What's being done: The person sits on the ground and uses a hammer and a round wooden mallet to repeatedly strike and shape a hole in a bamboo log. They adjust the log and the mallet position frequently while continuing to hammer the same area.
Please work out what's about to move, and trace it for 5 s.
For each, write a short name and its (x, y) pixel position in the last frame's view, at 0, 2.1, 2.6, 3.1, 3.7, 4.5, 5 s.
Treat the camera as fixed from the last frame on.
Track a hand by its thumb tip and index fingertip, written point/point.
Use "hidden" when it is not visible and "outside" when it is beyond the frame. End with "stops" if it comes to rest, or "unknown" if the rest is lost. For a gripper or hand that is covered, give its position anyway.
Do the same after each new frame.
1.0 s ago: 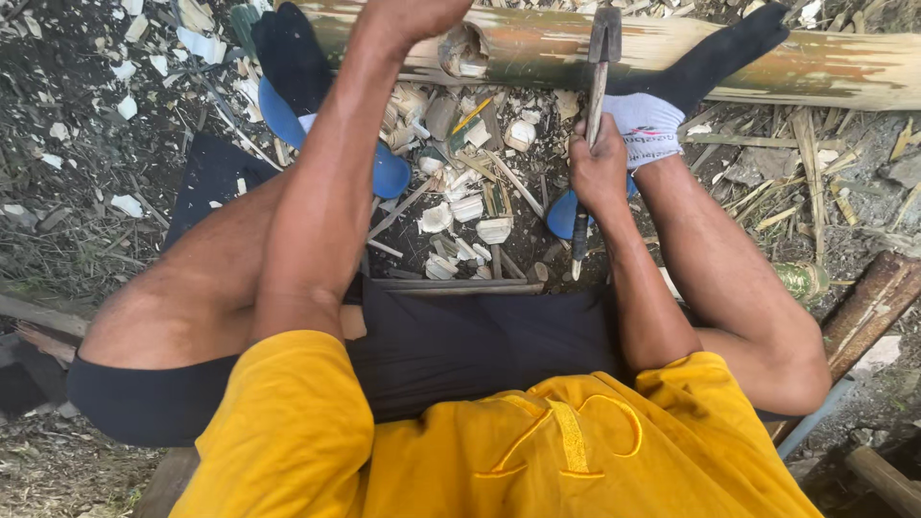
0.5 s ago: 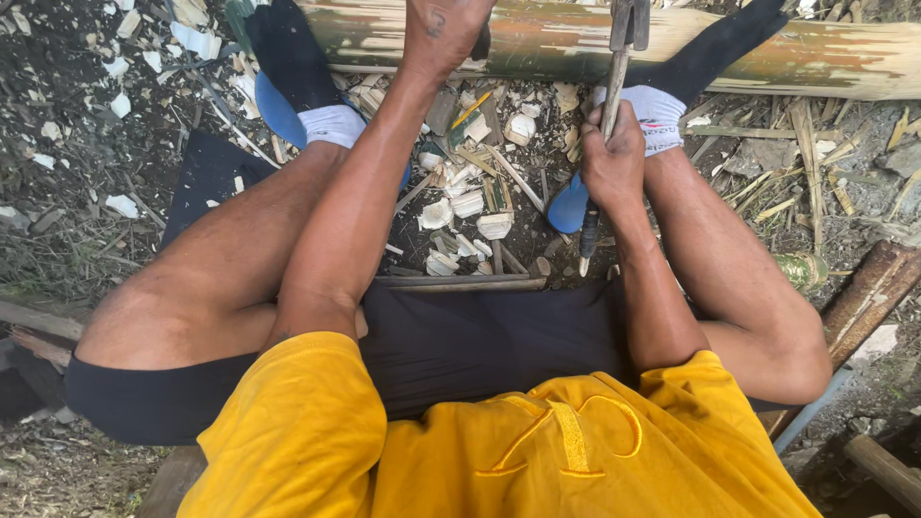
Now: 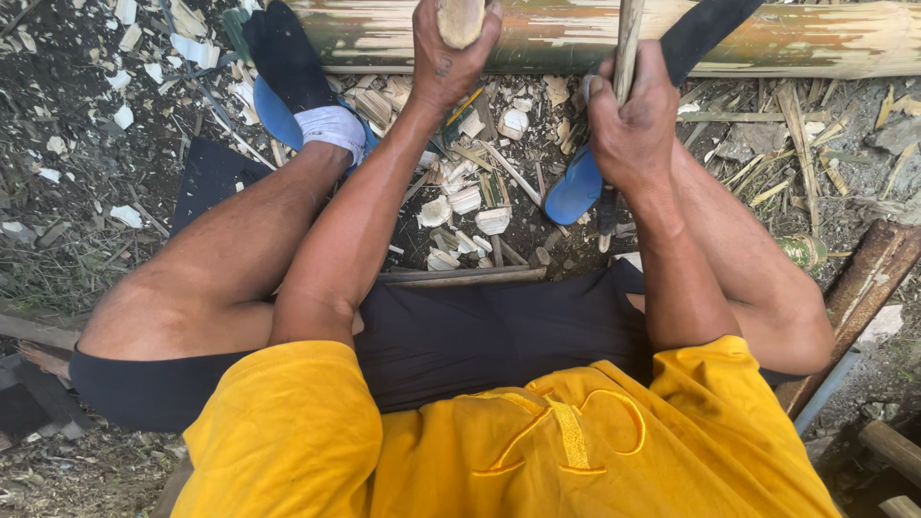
claw hammer with wooden handle: (625, 72) (548, 73) (579, 138) (581, 125) (600, 93) (508, 22) (490, 43)
chisel with round wooden handle: (460, 22) (473, 51) outside (445, 5) (431, 18) (418, 13) (437, 33)
left hand: (494, 18)/outside (507, 57)/(492, 32) outside outside outside (455, 9)/outside (470, 26)/(449, 17)
right hand: (603, 79)/(608, 76) (582, 92)/(587, 72) (582, 170)/(586, 156) (576, 153)/(576, 147) (591, 114)/(587, 113) (531, 56)/(535, 16) (601, 76)/(603, 53)

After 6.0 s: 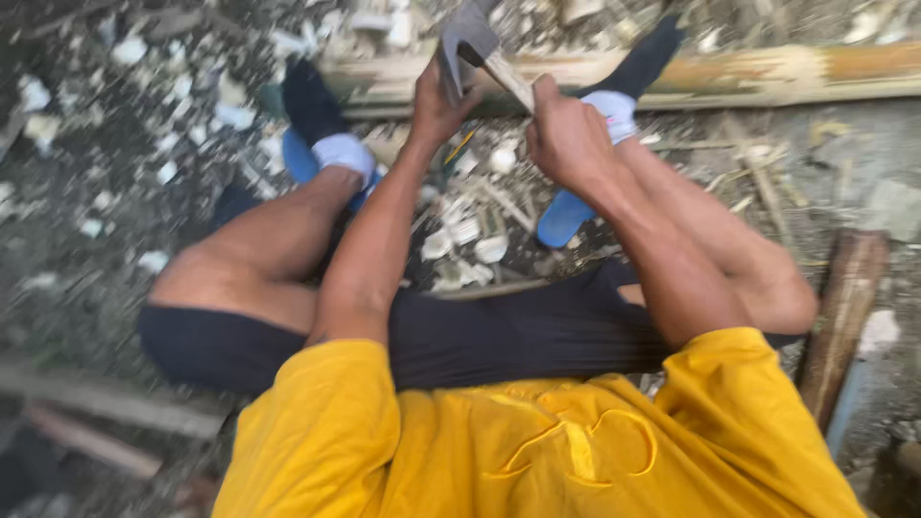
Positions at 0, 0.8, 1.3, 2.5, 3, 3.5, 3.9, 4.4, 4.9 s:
claw hammer with wooden handle: (511, 83) (758, 30) (531, 100) (534, 68) (594, 71) (631, 37) (581, 29) (524, 25) (521, 40)
chisel with round wooden handle: (453, 79) (457, 81) (461, 77) (459, 59) (456, 54) (452, 50) (439, 55) (456, 62) (456, 82)
left hand: (476, 98)/(448, 51) (479, 99)/(452, 53) (491, 87)/(469, 50) (490, 69)/(474, 50) unknown
right hand: (538, 131)/(543, 106) (687, 41)/outside (527, 108)/(535, 102) (522, 62)/(529, 56) (574, 81)/(584, 84) (604, 37)/(624, 40) (578, 43)/(594, 19) (547, 61)/(547, 27) (541, 72)/(548, 31)

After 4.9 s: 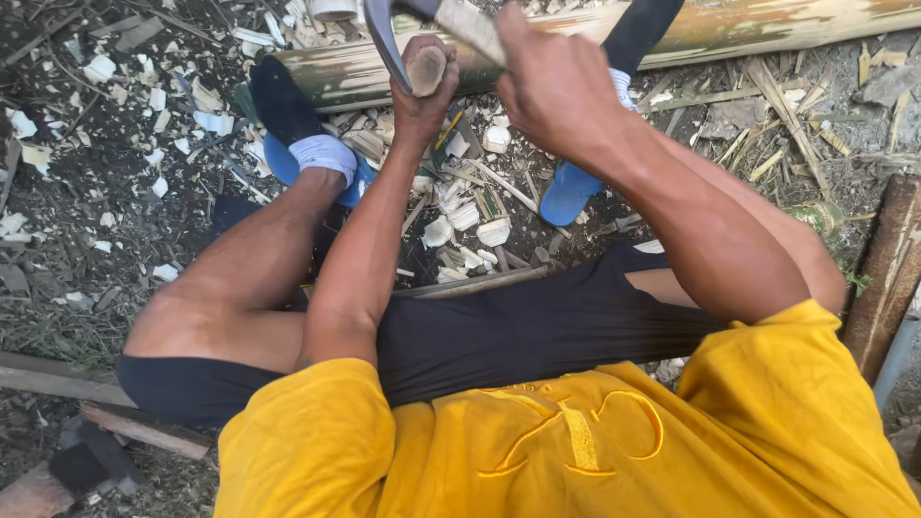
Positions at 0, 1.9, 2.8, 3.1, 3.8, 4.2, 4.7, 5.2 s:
claw hammer with wooden handle: (482, 35) (528, 74) (491, 8) (492, 6) (510, 8) outside (358, 26) (413, 70)
chisel with round wooden handle: (426, 68) (420, 9) (428, 10) (425, 57) (382, 8) (364, 30) (381, 51) (398, 79)
left hand: (454, 68)/(443, 53) outside outside (450, 38)/(438, 27) outside/(356, 0) (396, 15)/(370, 12) (414, 53)/(391, 34) (430, 58)/(410, 43)
right hand: (512, 70)/(514, 20) (522, 90)/(529, 87) (482, 14)/(497, 13) (487, 16)/outside (496, 7)/outside outside (406, 45)/(387, 22) (446, 72)/(436, 49)

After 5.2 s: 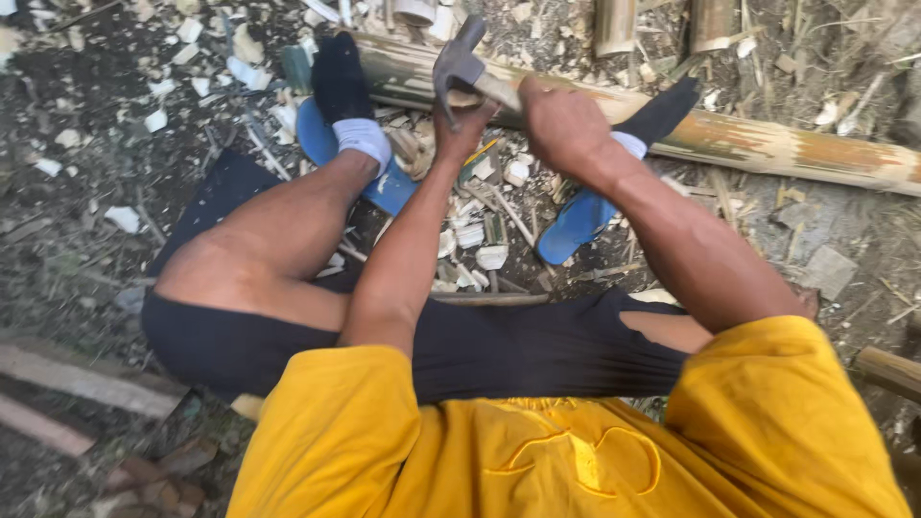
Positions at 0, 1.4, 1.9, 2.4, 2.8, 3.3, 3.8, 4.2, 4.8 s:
claw hammer with wooden handle: (507, 95) (528, 62) (558, 77) (589, 30) (484, 44) (509, 70) (490, 136) (601, 106) (647, 90)
chisel with round wooden handle: (462, 101) (453, 59) (443, 33) (442, 90) (448, 92) (457, 88) (440, 133) (496, 46) (449, 64)
left hand: (498, 92)/(483, 74) (479, 51)/(460, 43) (462, 33)/(435, 12) (472, 91)/(446, 71) (479, 94)/(462, 77) (478, 99)/(460, 79) (480, 115)/(461, 83) (530, 60)/(517, 35) (472, 70)/(447, 48)
right hand: (535, 106)/(534, 84) (525, 76)/(537, 70) (545, 72)/(552, 66) (586, 24)/(596, 5) (524, 72)/(514, 42) (528, 101)/(532, 83) (527, 138)/(522, 117) (591, 119)/(594, 114) (624, 98)/(635, 99)

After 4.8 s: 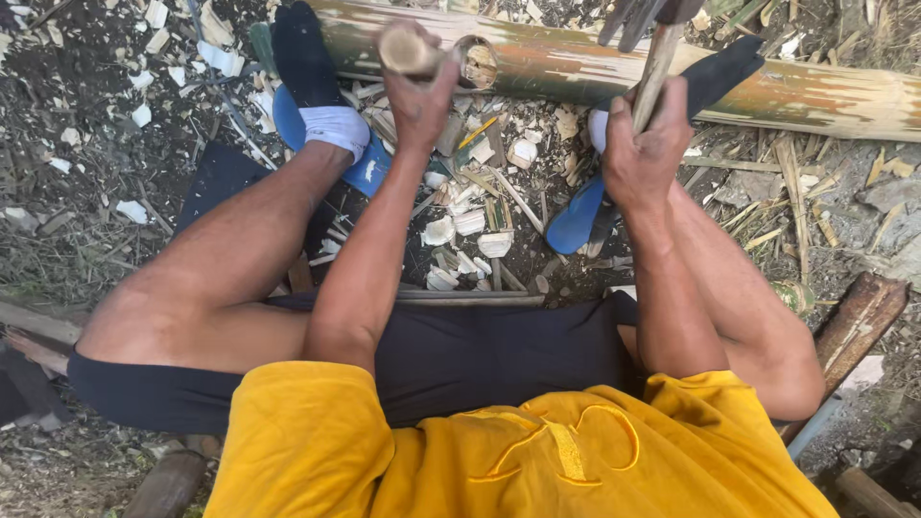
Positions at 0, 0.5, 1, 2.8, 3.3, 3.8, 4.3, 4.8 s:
claw hammer with wooden handle: (651, 83) (470, 113) (466, 113) (543, 37) (630, 75) (582, 118) (725, 157) (779, 121)
chisel with round wooden handle: (414, 55) (428, 111) (434, 100) (464, 40) (436, 31) (484, 95) (498, 80) (498, 62)
left hand: (443, 59)/(410, 35) (466, 102)/(449, 81) (472, 96)/(457, 70) outside/(466, 13) (461, 24)/(431, 4) (515, 109)/(511, 81) (524, 92)/(521, 56) (522, 81)/(512, 36)
right hand: (620, 94)/(634, 96) (491, 109)/(486, 98) (480, 106)/(484, 84) (537, 38)/(549, 27) (606, 77)/(610, 77) (583, 134)/(591, 99) (638, 178)/(627, 148) (720, 142)/(684, 132)

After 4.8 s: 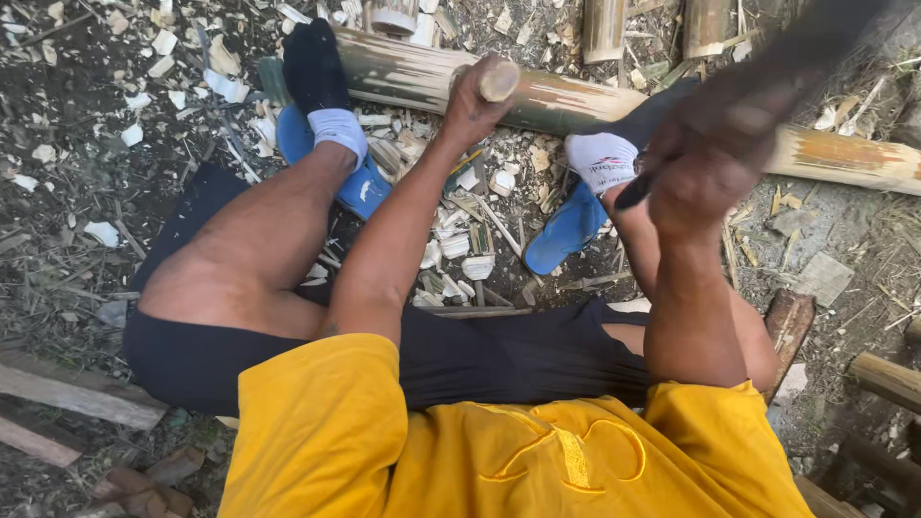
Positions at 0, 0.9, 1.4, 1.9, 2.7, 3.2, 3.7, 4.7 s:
claw hammer with wooden handle: (748, 101) (539, 68) (544, 73) (582, 81) (489, 60) (483, 120) (484, 110) (594, 107)
chisel with round wooden handle: (494, 82) (495, 55) (406, 85) (417, 83) (435, 81) (428, 122) (430, 106) (415, 49)
left hand: (514, 100)/(507, 61) (517, 64)/(506, 44) (386, 56)/(376, 46) unknown
right hand: (706, 117)/(674, 115) (528, 68)/(543, 68) (528, 68)/(545, 70) (563, 69)/(572, 67) (516, 86)/(510, 64) (507, 120)/(499, 90) (509, 120)/(506, 96) (582, 113)/(582, 107)

